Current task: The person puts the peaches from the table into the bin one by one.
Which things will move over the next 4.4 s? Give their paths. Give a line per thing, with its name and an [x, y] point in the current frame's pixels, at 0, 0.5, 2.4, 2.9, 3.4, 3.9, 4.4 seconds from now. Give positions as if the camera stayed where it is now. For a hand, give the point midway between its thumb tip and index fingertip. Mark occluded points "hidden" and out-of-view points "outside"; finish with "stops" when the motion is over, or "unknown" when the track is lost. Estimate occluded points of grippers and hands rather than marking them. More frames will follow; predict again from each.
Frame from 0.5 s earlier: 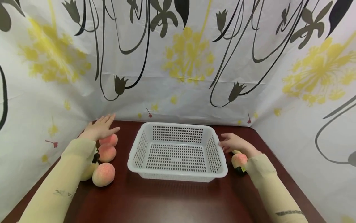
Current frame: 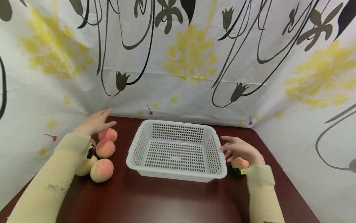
round pink peach: [108, 136] [108, 136] [114, 138] [113, 138] [113, 138] [114, 138] [108, 129]
left hand: [118, 117] [115, 117] [120, 134] unknown

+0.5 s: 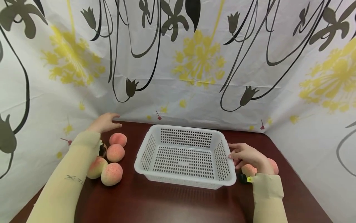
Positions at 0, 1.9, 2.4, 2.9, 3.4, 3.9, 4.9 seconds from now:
round pink peach: [118, 141] [123, 142] [123, 142] [122, 142] [123, 142] [118, 133] [120, 126]
left hand: [124, 121] [129, 138] unknown

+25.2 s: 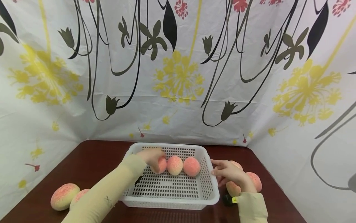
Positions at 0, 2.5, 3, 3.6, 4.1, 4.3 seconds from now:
large yellow peach with red blush: [65, 196] hidden [59, 180] [76, 163] [97, 151] [111, 149]

